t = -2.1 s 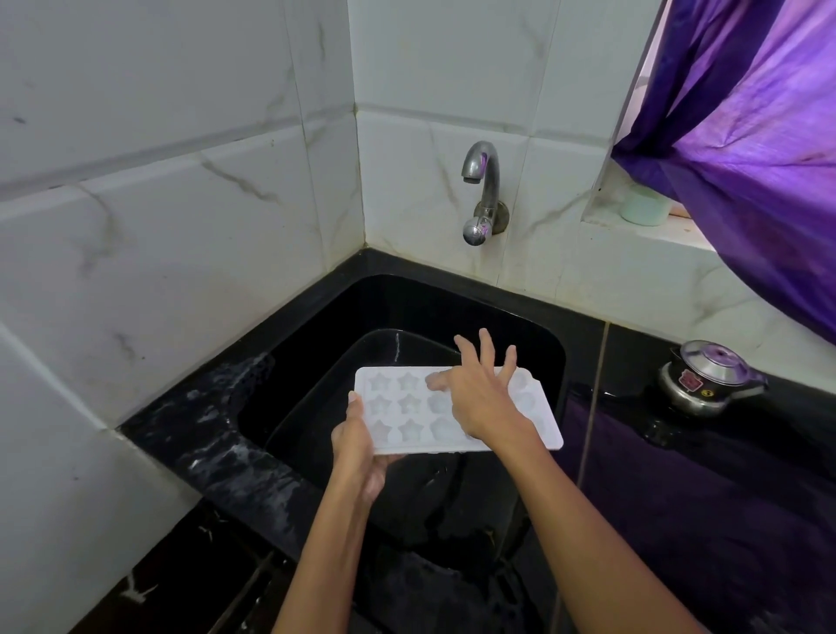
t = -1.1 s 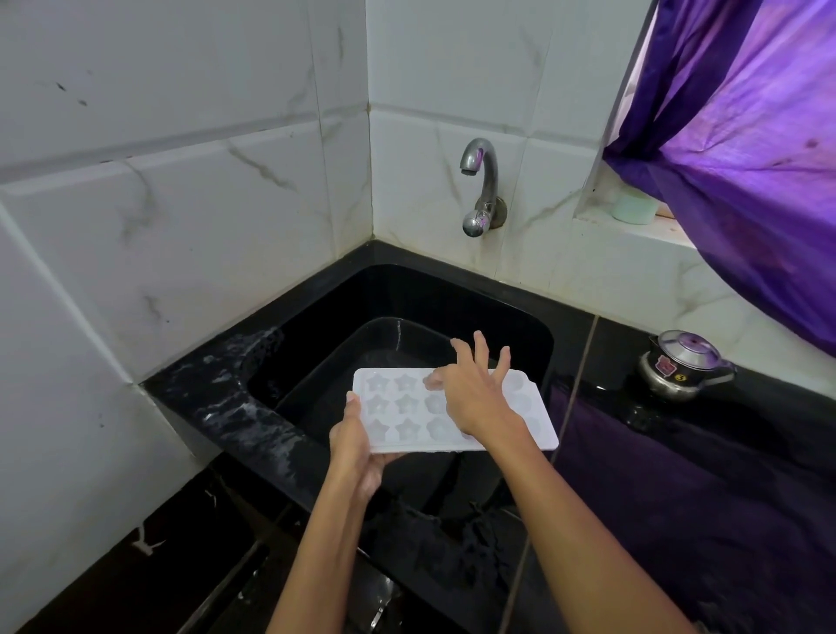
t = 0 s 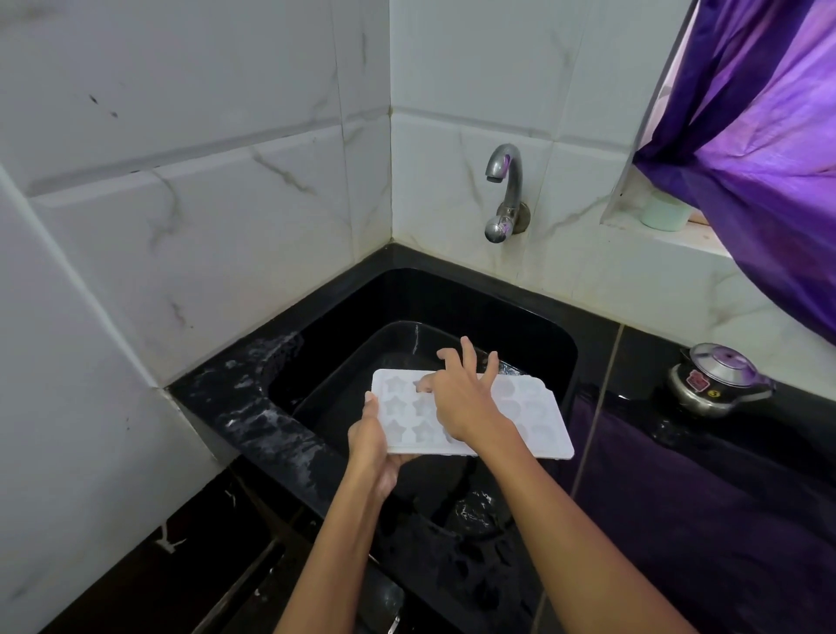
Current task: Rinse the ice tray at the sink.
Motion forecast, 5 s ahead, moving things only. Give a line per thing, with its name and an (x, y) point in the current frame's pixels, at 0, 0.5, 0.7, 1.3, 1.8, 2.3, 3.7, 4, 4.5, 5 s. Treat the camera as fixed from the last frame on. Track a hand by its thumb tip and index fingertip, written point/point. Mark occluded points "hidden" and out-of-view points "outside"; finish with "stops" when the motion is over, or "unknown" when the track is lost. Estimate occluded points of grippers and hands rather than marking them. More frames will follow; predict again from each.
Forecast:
white ice tray: (468, 413) (464, 407) (465, 407) (464, 402) (465, 403) (442, 394) (450, 398) (455, 397) stops
left hand: (373, 393)/(404, 402) (372, 390)/(401, 398) (372, 389)/(401, 397) (372, 385)/(402, 392) (375, 384)/(404, 392) (355, 376)/(385, 387) (364, 377)/(393, 387) (370, 375)/(397, 386) (373, 379)/(402, 391) (377, 375)/(407, 386)
right hand: (459, 405)/(420, 379) (458, 393)/(423, 361) (437, 386)/(396, 363) (423, 396)/(390, 369) (434, 388)/(396, 363) (559, 408)/(514, 379) (551, 419)/(519, 394) (544, 425)/(493, 386) (539, 416)/(502, 398) (539, 418)/(503, 403)

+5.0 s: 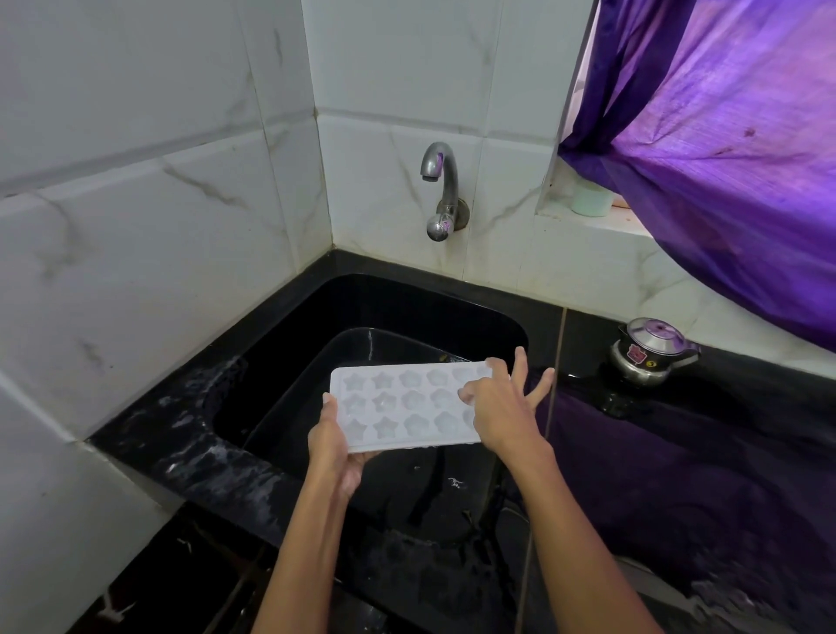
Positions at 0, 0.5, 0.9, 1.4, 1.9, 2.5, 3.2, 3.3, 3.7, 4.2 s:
white ice tray: (422, 405) (428, 400) (436, 399) (437, 403) (435, 402) (433, 400) stops
right hand: (500, 412)/(464, 401) (503, 395)/(479, 381) (490, 412)/(441, 384) (495, 416)/(445, 386) (487, 417)/(442, 385) (467, 409)/(417, 387) (464, 414)/(417, 392) (461, 414)/(421, 393) (458, 407)/(423, 390) (445, 402)/(405, 374)

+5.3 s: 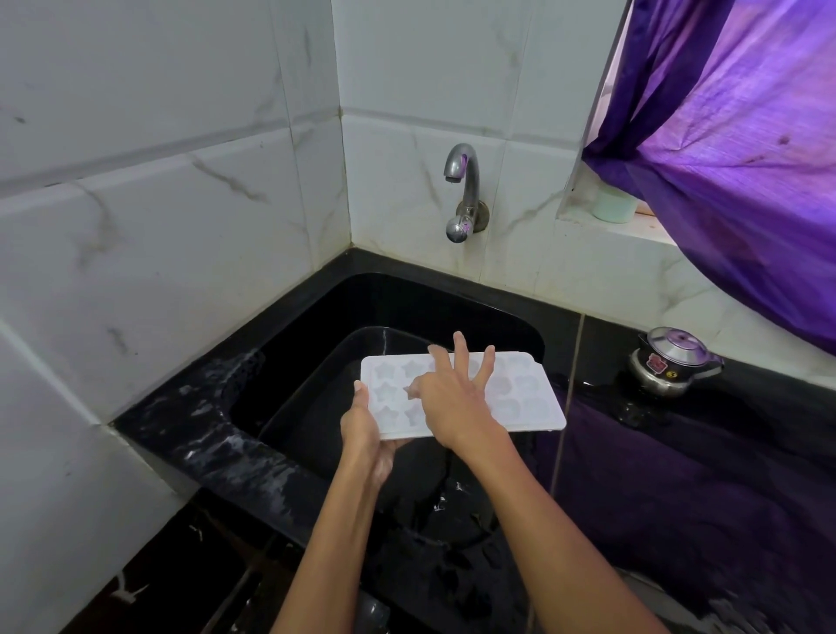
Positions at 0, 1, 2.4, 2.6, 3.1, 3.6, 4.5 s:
white ice tray: (458, 393) (459, 388) (430, 380) (430, 379) (438, 384) (437, 384) (431, 388)
left hand: (364, 381)/(396, 387) (362, 376)/(394, 383) (336, 366)/(370, 370) (334, 363)/(366, 368) (343, 368)/(374, 374) (340, 370)/(371, 375) (334, 372)/(367, 379)
right hand: (437, 394)/(417, 389) (397, 395)/(383, 384) (542, 409)/(504, 384) (547, 416)/(500, 385) (554, 421)/(510, 393) (527, 429)/(480, 395) (513, 420)/(472, 392)

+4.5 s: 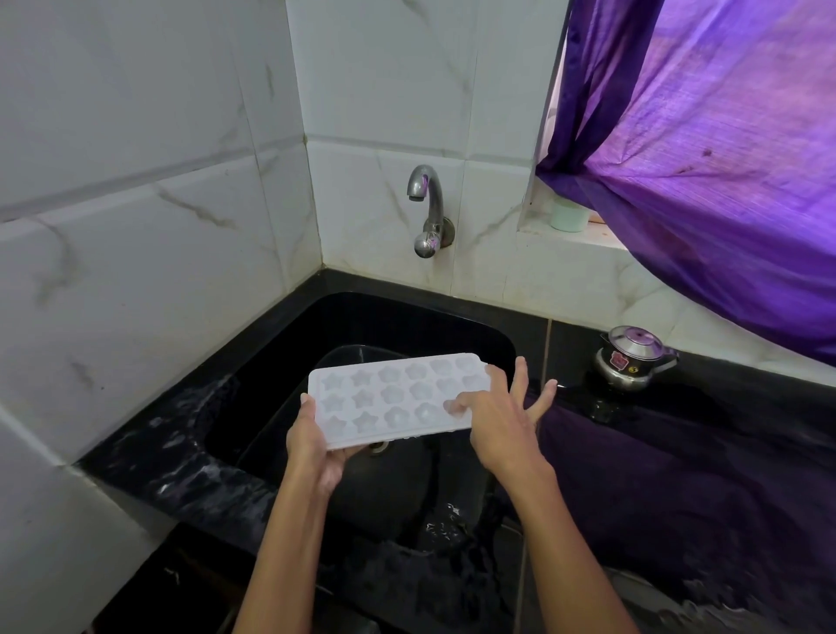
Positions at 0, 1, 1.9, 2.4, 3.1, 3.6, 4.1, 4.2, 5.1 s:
white ice tray: (408, 399) (408, 395) (413, 396) (415, 395) (417, 393) (420, 391) (420, 390) (418, 388) (427, 390)
left hand: (310, 390)/(344, 395) (314, 386)/(346, 391) (316, 387)/(348, 391) (318, 389)/(351, 392) (320, 384)/(352, 388) (323, 384)/(357, 389) (323, 381)/(356, 386) (322, 381)/(356, 386) (332, 386)/(366, 389)
right hand: (488, 423)/(446, 399) (468, 427)/(420, 400) (476, 426)/(431, 390) (445, 429)/(398, 408) (443, 424)/(398, 405) (413, 423)/(370, 402) (402, 420)/(371, 405) (398, 419)/(370, 404) (368, 429)/(350, 410)

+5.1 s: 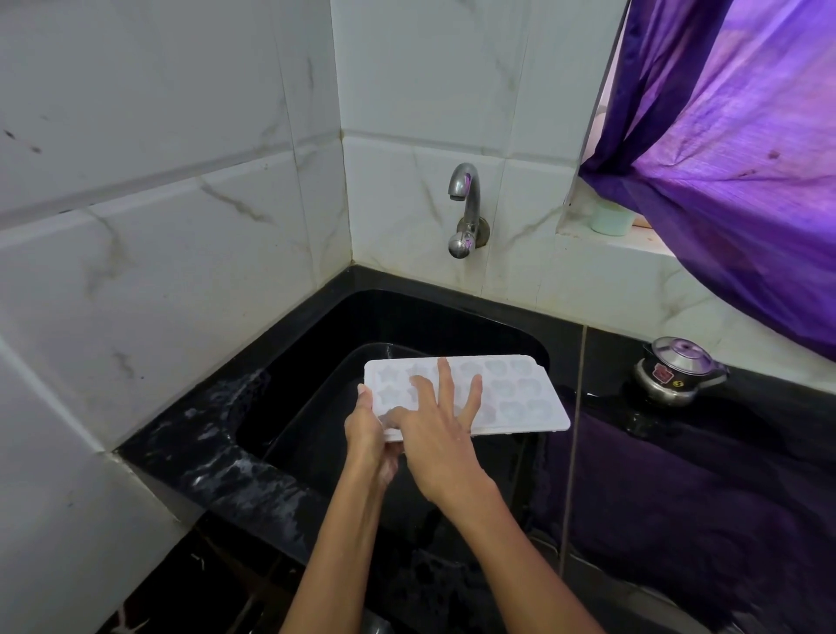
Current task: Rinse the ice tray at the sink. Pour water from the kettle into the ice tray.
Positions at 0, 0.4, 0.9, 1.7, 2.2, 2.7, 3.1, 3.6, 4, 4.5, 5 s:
white ice tray: (462, 396) (464, 395) (465, 400) (466, 393) (468, 317) (466, 381) (581, 402) (686, 481) (685, 492) stops
left hand: (366, 387)/(399, 392) (368, 382)/(400, 388) (374, 398)/(401, 405) (414, 425)/(424, 438) (417, 406)/(427, 419) (421, 419)/(426, 432) (472, 400)/(463, 406) (587, 459)/(583, 452) (587, 466)/(578, 458) (636, 404)/(612, 388) (680, 417)/(659, 398)
right hand: (402, 434)/(384, 413) (516, 372)/(534, 340) (547, 377)/(530, 393) (484, 361)/(490, 340) (481, 338)/(494, 315) (487, 394)/(493, 374) (664, 408)/(664, 395) (808, 512)/(792, 524) (782, 520)/(805, 558) (744, 369)/(756, 377) (699, 375)/(712, 397)

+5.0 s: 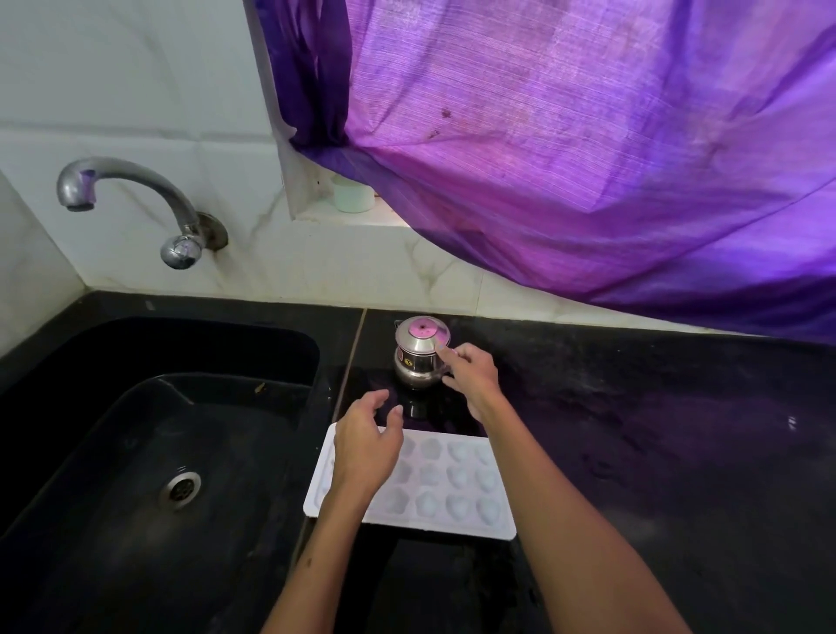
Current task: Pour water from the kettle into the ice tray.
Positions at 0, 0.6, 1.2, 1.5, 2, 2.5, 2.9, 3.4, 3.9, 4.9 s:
small steel kettle: (422, 353) (529, 389) (554, 460) (551, 461) (555, 460) (556, 462) (541, 454) (519, 455) (513, 455) (488, 448)
left hand: (396, 404)/(385, 386) (502, 459)/(471, 413) (574, 547)/(542, 475) (576, 553)/(546, 475) (581, 552)/(556, 477) (579, 555)/(545, 472) (559, 544)/(531, 459) (548, 542)/(524, 471) (543, 544)/(521, 473) (515, 532)/(493, 459)
right hand: (437, 346)/(448, 366) (560, 373)/(566, 402) (576, 427)/(588, 443) (567, 424)/(581, 436) (569, 423)/(586, 429) (574, 426)/(586, 439) (568, 429)/(576, 438) (539, 423)/(552, 425) (532, 423)/(545, 428) (507, 419)/(520, 421)

